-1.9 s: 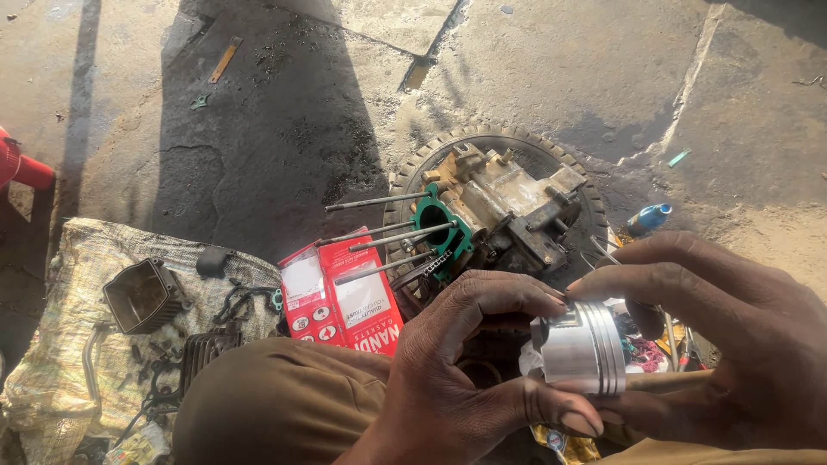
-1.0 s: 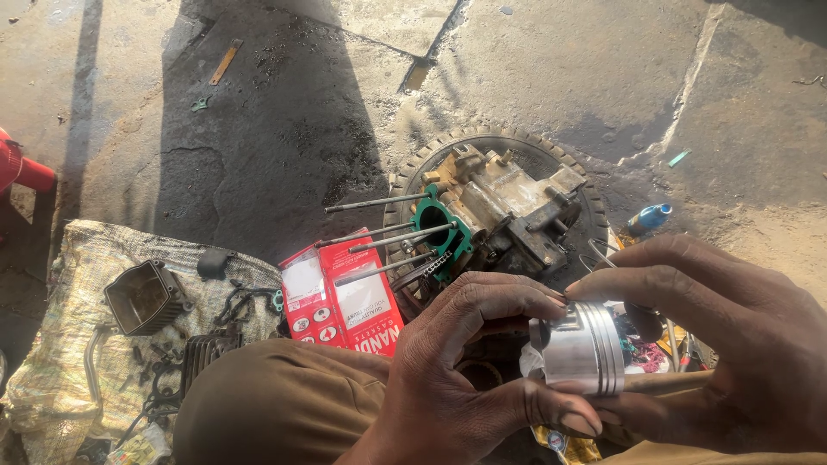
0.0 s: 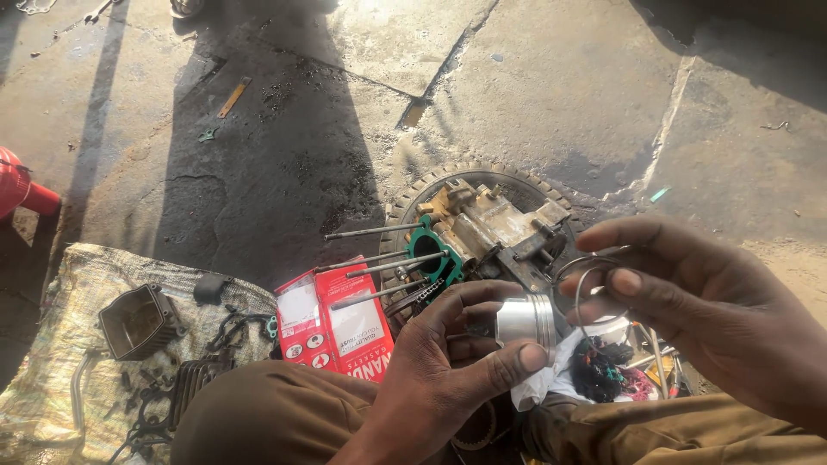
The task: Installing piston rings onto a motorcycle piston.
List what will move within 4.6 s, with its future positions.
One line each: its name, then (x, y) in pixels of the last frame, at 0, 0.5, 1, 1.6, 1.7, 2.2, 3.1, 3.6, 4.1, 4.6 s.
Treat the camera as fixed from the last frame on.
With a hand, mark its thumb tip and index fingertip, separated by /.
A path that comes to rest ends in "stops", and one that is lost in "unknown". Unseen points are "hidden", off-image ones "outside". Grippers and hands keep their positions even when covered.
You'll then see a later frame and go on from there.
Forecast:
silver piston: (526, 323) (521, 327) (527, 330) (522, 328) (521, 329) (525, 333) (522, 333) (506, 327) (503, 322) (519, 332)
bunch of thin piston rings: (594, 289) (570, 318) (588, 330) (586, 336) (584, 340) (585, 336) (584, 341) (629, 286) (595, 313) hidden
thin dark piston ring: hidden hidden hidden hidden hidden hidden hidden (562, 330) (555, 323) (570, 352)
left hand: (533, 355)/(519, 297) (529, 354)/(517, 302) (538, 360)/(525, 304) (533, 358)/(522, 304) (533, 360)/(520, 305) (537, 365)/(527, 311) (532, 363)/(524, 310) (523, 348)/(509, 308) (519, 343)/(501, 302) (505, 343)/(510, 305)
right hand: (631, 279)/(592, 259) (606, 306)/(592, 288) (604, 291)/(594, 305) (617, 301)/(606, 300) (618, 305)/(606, 303) (611, 311)/(600, 309) (616, 296)/(611, 306) (645, 244)/(622, 248) (597, 297)/(596, 300) (619, 335)/(596, 319)

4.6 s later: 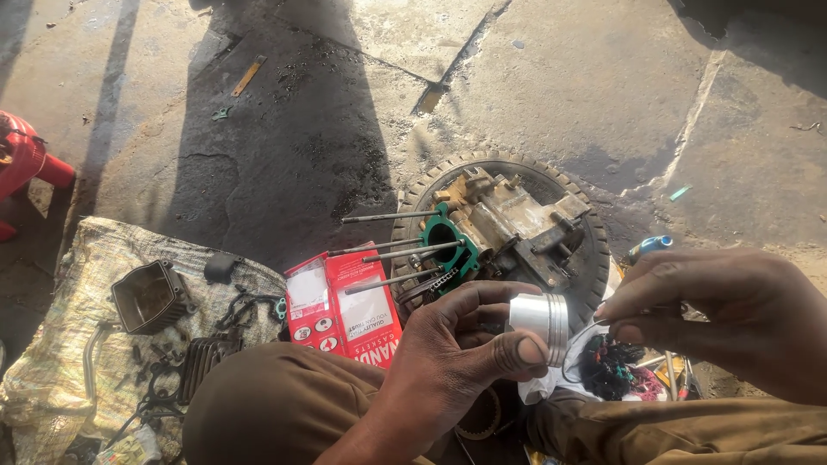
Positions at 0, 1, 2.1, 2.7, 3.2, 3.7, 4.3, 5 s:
silver piston: (539, 328) (559, 340) (563, 350) (575, 364) (574, 363) (577, 365) (576, 367) (569, 368)
bunch of thin piston rings: hidden hidden hidden (605, 305) (605, 306) (608, 306) (621, 305) (616, 329)
thin dark piston ring: (585, 350) (585, 348) (591, 353) (601, 368) (601, 369) (604, 371) (606, 373) (599, 377)
left hand: (527, 339)/(528, 300) (568, 380)/(556, 311) (581, 400)/(562, 314) (589, 416)/(573, 321) (591, 421)/(572, 320) (591, 422)/(574, 319) (587, 429)/(574, 322) (558, 403)/(580, 320)
right hand: (638, 335)/(615, 317) (619, 334)/(603, 312) (621, 340)/(611, 314) (633, 350)/(616, 324) (632, 354)/(618, 326) (639, 354)/(624, 323) (644, 357)/(624, 323) (649, 371)/(628, 346)

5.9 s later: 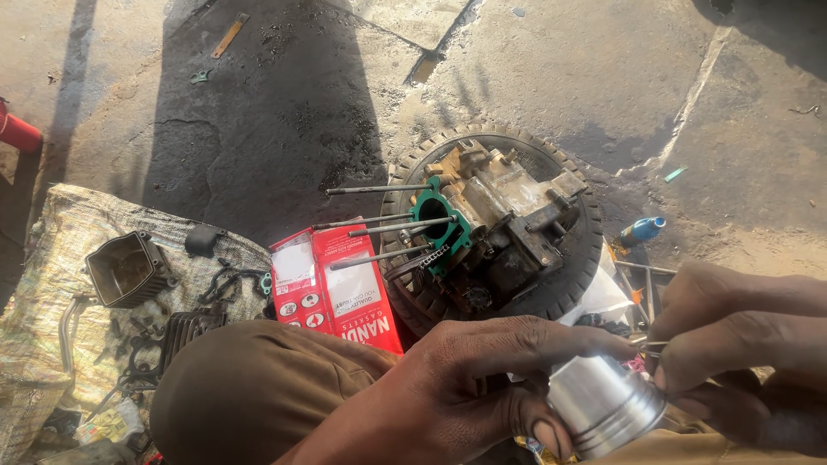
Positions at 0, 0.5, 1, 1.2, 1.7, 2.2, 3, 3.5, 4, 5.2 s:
silver piston: (605, 404) (596, 420) (593, 422) (591, 428) (591, 426) (582, 403) (578, 411) (572, 416) (571, 406) (568, 358)
bunch of thin piston rings: (649, 346) (661, 355) (651, 373) (642, 381) hidden hidden hidden hidden hidden hidden
left hand: (573, 417)/(619, 346) (562, 422)/(612, 366) (566, 418)/(611, 375) (562, 437)/(622, 383) (554, 432)/(620, 375) (550, 434)/(595, 345) (588, 454)/(590, 361) (589, 459)/(577, 385) (581, 448)/(574, 364) (574, 411)/(543, 314)
right hand: (666, 392)/(662, 368) (665, 440)/(669, 408) (654, 442)/(651, 421) (655, 445)/(655, 425) (638, 435)/(637, 409) (648, 442)/(632, 396) (643, 433)/(621, 411) (627, 441)/(612, 399) (619, 423)/(614, 390) (589, 421)/(573, 301)

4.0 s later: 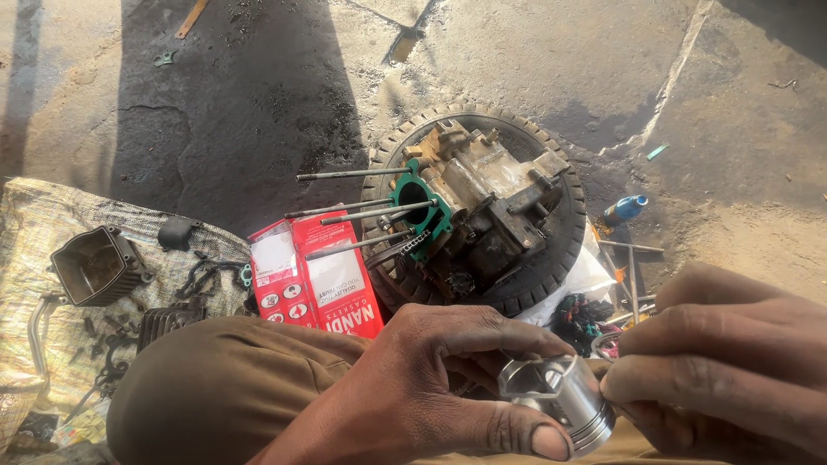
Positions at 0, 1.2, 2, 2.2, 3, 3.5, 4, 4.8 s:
silver piston: (558, 402) (554, 348) (557, 351) (557, 352) (560, 360) (567, 366) (570, 363) (508, 326)
bunch of thin piston rings: hidden hidden (627, 352) (629, 355) hidden hidden hidden (657, 366)
left hand: (569, 449)/(561, 356) (561, 407)/(528, 304) (558, 407)/(526, 313) (557, 408)/(526, 314) (558, 412)/(539, 307) (563, 416)/(545, 303) (567, 427)/(547, 294) (522, 360)/(512, 303)
right hand: (608, 413)/(602, 380) (576, 409)/(559, 288) (579, 410)/(558, 288) (597, 410)/(571, 285) (612, 403)/(582, 288) (608, 413)/(591, 307) (611, 413)/(592, 305) (609, 293)/(583, 274)

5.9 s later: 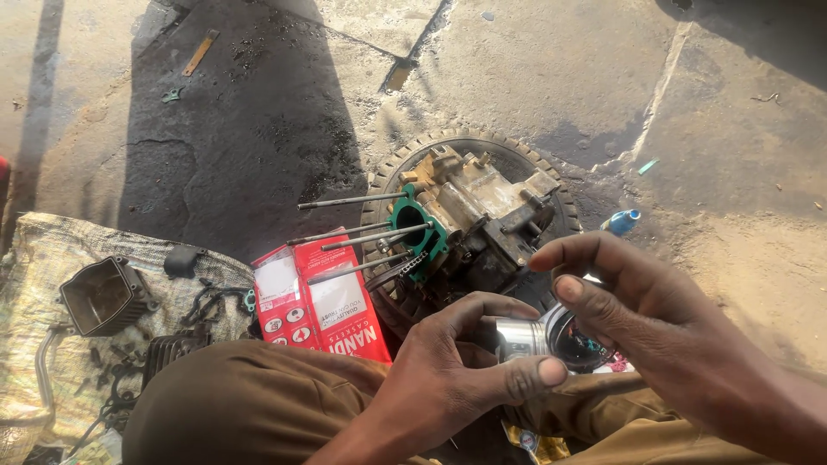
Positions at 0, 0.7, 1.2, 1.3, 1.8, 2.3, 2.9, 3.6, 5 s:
silver piston: (519, 344) (521, 345) (504, 331) (506, 331) (529, 340) (529, 332) (517, 317) (512, 302) (508, 302)
bunch of thin piston rings: (578, 338) (571, 350) (588, 295) hidden hidden hidden hidden hidden hidden
thin dark piston ring: hidden hidden (563, 328) (566, 330) (586, 336) (566, 336) (540, 317) (534, 300) (527, 298)
left hand: (548, 369)/(529, 322) (544, 372)/(534, 321) (535, 358)/(522, 306) (539, 361)/(523, 303) (550, 392)/(543, 302) (555, 376)/(537, 301) (532, 357)/(523, 284) (526, 339)/(504, 261) (521, 338)/(497, 265)
right hand: (574, 287)/(552, 274) (574, 285)/(550, 290) (603, 271)/(579, 268) (606, 278)/(589, 276) (605, 295)/(604, 297) (584, 321)/(576, 308) (583, 321)/(592, 291) (569, 368)/(562, 326) (562, 376)/(552, 334)

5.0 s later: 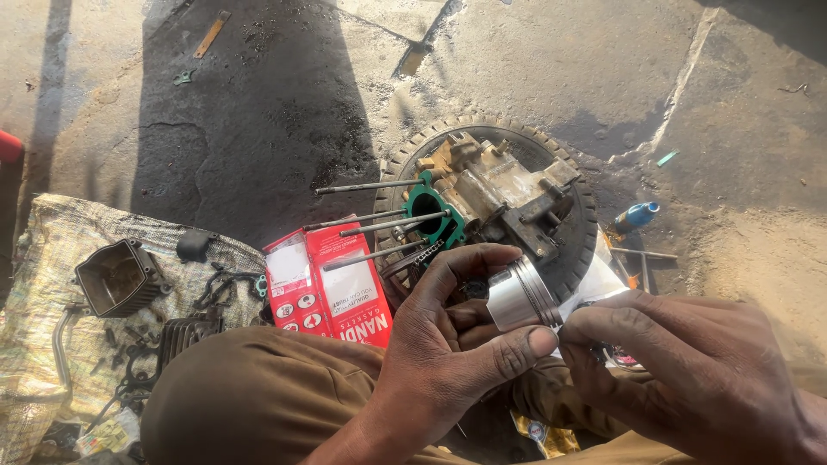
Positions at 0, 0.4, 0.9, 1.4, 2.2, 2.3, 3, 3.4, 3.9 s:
silver piston: (522, 297) (523, 298) (524, 300) (520, 299) (529, 312) (529, 314) (541, 330) (546, 338) (538, 332)
thin dark piston ring: (541, 293) (544, 294) (545, 297) (540, 297) (551, 311) (552, 313) (562, 334) (567, 342) (561, 336)
left hand: (537, 335)/(510, 258) (537, 336)/(511, 258) (530, 344)/(510, 259) (541, 340)/(510, 260) (547, 343)/(521, 269) (549, 340)/(523, 269) (534, 350)/(545, 288) (535, 353)/(555, 291) (532, 344)/(550, 287)
right hand: (575, 373)/(567, 330) (580, 362)/(580, 331) (581, 373)/(578, 336) (579, 379)/(569, 336) (582, 316)/(572, 295) (587, 312)/(580, 294) (599, 331)/(583, 290) (609, 329)/(596, 285) (602, 328)/(589, 284)

